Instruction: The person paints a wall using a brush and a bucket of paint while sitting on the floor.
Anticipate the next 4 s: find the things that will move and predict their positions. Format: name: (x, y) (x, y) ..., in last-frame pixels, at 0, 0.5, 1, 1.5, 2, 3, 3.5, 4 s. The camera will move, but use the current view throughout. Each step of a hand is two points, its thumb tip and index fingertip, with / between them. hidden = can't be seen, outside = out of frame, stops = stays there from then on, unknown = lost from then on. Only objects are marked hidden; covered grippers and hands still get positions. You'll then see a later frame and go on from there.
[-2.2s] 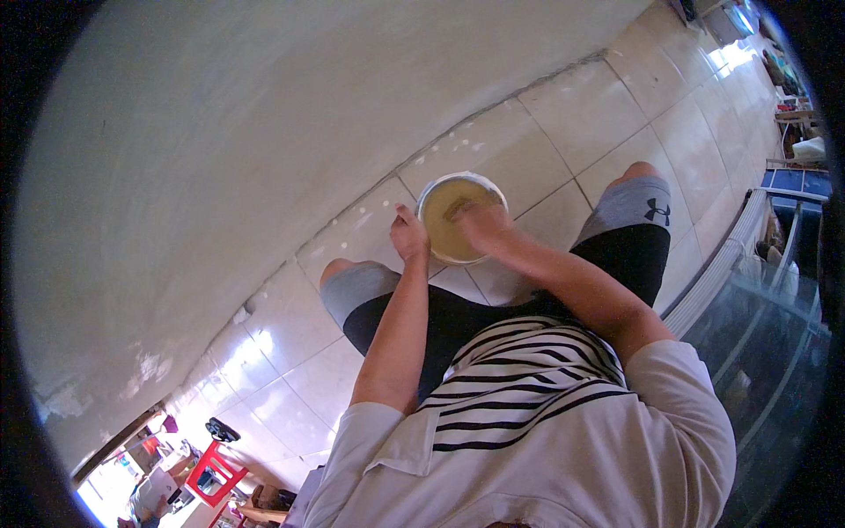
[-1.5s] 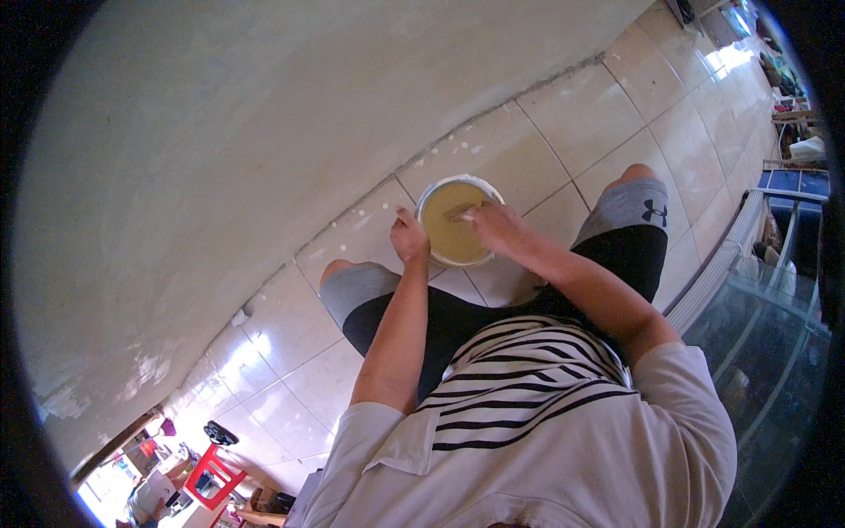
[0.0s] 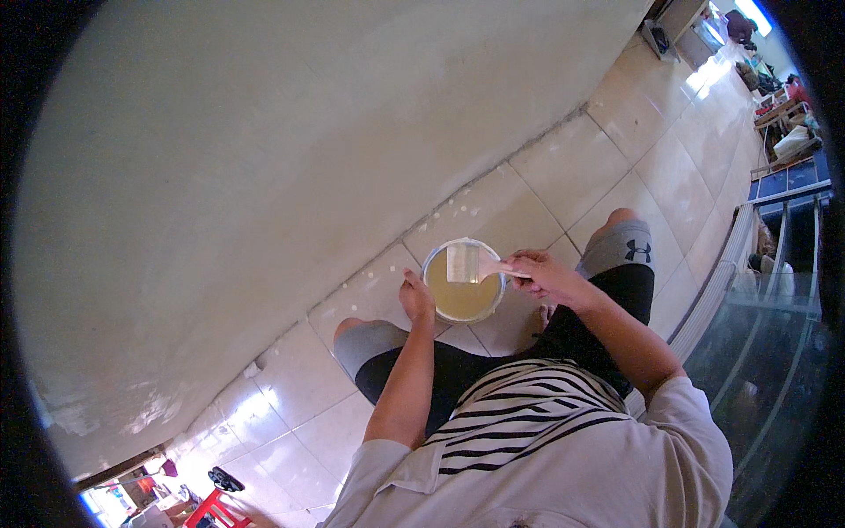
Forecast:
wooden-handled paintbrush: (485, 265) (450, 146) (548, 74) (319, 241) (523, 107) (421, 164) (362, 228) (419, 167)
right hand: (511, 261)/(505, 269) (502, 163)/(489, 150) (561, 108)/(556, 94) (375, 288)/(363, 245) (544, 146)/(539, 127) (414, 217)/(428, 177) (393, 253)/(382, 225) (416, 218)/(427, 188)

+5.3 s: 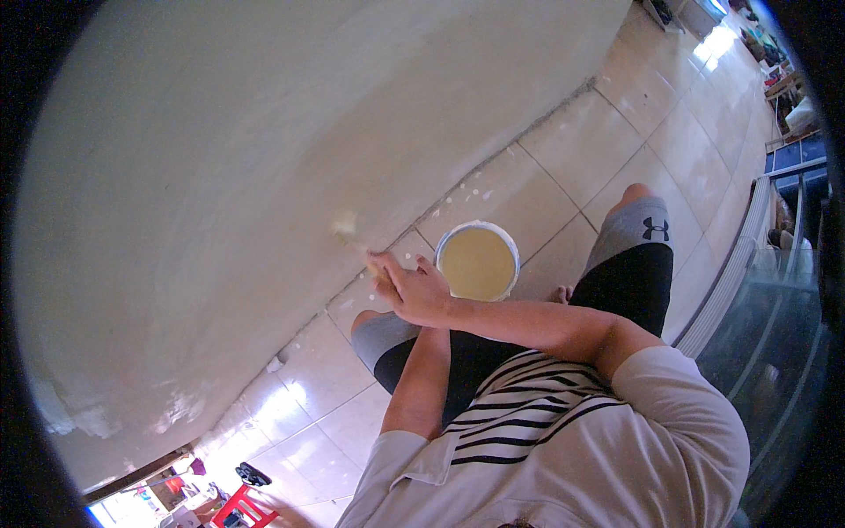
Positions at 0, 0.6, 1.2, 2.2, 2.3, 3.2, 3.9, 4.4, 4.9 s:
wooden-handled paintbrush: (359, 247) (499, 147) (420, 213) (415, 213) (469, 179) (491, 240) (474, 253) (479, 252) (500, 246)
right hand: (383, 286)/(380, 253) (494, 173)/(496, 168) (436, 222)/(432, 210) (439, 224)/(439, 213) (475, 192)/(478, 183) (514, 242)/(509, 233) (483, 267)/(484, 264) (492, 252)/(496, 251) (517, 238)/(518, 248)

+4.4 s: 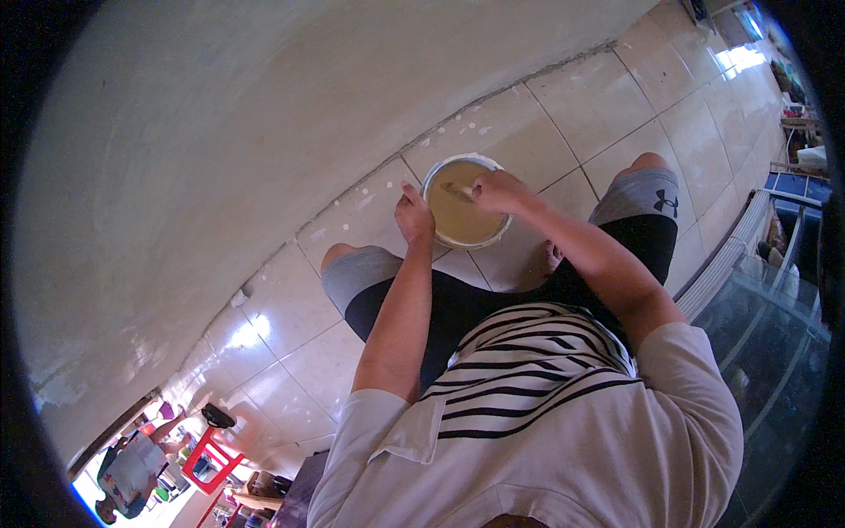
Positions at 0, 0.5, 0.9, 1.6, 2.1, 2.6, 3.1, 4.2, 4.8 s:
white paint bucket: (467, 201) (469, 199) (464, 205) (387, 234) (385, 238) (384, 236) (388, 235) (390, 230) (383, 235)
wooden-handled paintbrush: (463, 191) (489, 188) (488, 182) (451, 132) (504, 96) (430, 139) (464, 111) (443, 129) (569, 77)
left hand: (406, 182)/(419, 198) (407, 178)/(419, 199) (402, 182)/(412, 205) (327, 219)/(345, 242) (325, 225)/(340, 239) (324, 225)/(336, 239) (325, 222)/(341, 240) (329, 221)/(342, 236) (328, 221)/(341, 233)
right hand: (478, 193)/(482, 193) (509, 182)/(508, 193) (519, 173)/(511, 182) (469, 139)/(468, 134) (500, 112)/(501, 110) (446, 148)/(444, 141) (460, 130)/(463, 127) (450, 144)/(453, 140) (563, 86)/(565, 88)

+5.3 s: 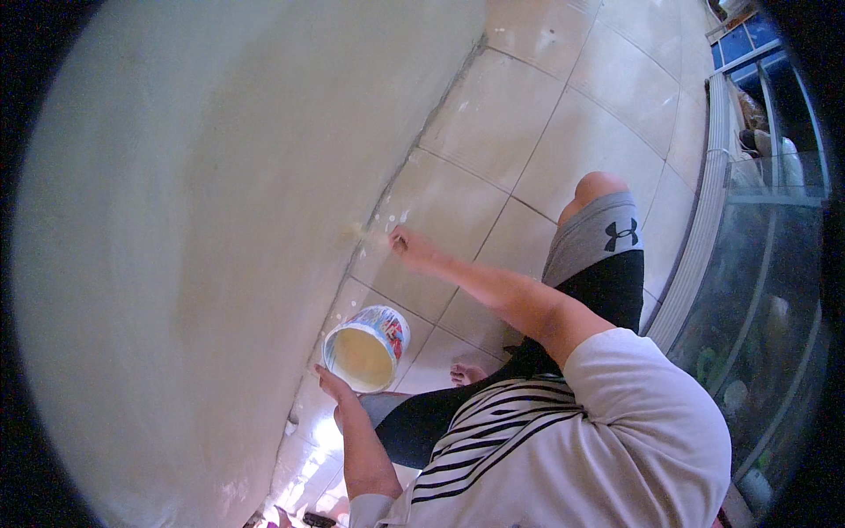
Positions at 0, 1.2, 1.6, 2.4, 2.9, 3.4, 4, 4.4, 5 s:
white paint bucket: (366, 350) (363, 343) (365, 347) (366, 343) (365, 347) (370, 336) (374, 327) (376, 324) (380, 318)
wooden-handled paintbrush: (375, 238) (474, 39) outside hidden outside hidden (43, 228) hidden (259, 359)
left hand: (313, 364)/(332, 363) (310, 359)/(330, 355) (307, 371)/(329, 364) (309, 374)/(332, 364) (319, 382)/(335, 377) (335, 370)/(344, 365) (341, 355)/(350, 352) (344, 352)/(353, 349) (351, 351)/(360, 347)
right hand: (395, 238)/(396, 235) (488, 59)/(487, 56) outside unknown

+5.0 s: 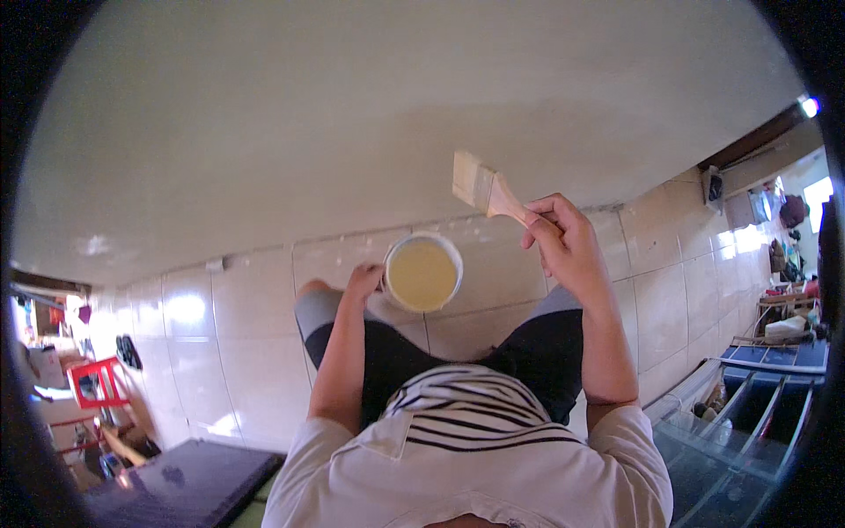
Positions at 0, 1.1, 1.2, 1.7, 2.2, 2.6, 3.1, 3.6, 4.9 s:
wooden-handled paintbrush: (496, 195) (419, 265) (423, 265) (424, 264) (449, 262) (455, 265) (528, 186) (659, 78) (716, 113)
left hand: (380, 268)/(384, 273) (388, 262)/(388, 268) (388, 262)/(388, 268) (387, 261)/(387, 267) (384, 254)/(388, 266) (374, 251)/(380, 264) stops
right hand: (528, 219)/(526, 214) (423, 259)/(428, 266) (423, 259)/(431, 268) (425, 258)/(434, 263) (473, 249)/(473, 260) (488, 260)/(486, 269) (588, 200)/(564, 202) (719, 134)/(693, 110) (738, 147)/(731, 135)

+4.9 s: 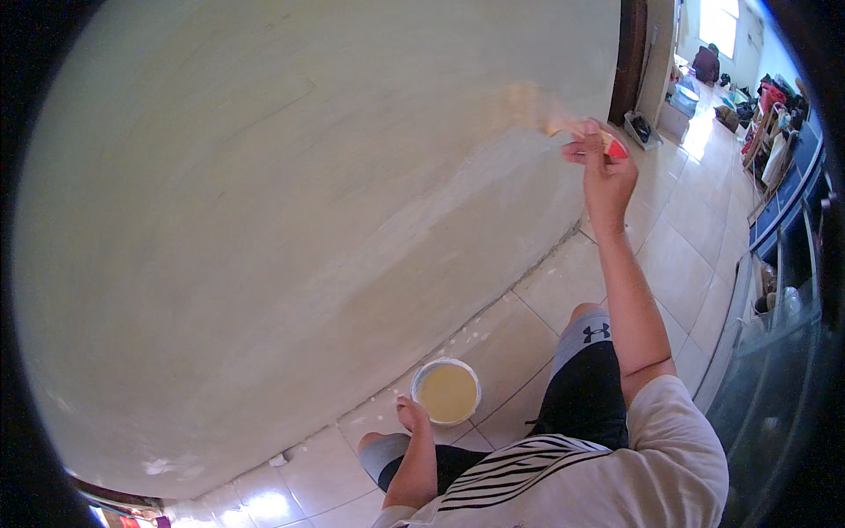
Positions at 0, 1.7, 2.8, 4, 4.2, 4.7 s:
wooden-handled paintbrush: (554, 120) (523, 158) (577, 66) (482, 88) (304, 225) (575, 29)
right hand: (589, 128)/(580, 121) (555, 179)/(550, 167) (599, 75)/(594, 71) (483, 123)/(486, 88) (344, 260)/(321, 211) (608, 33)/(597, 33)

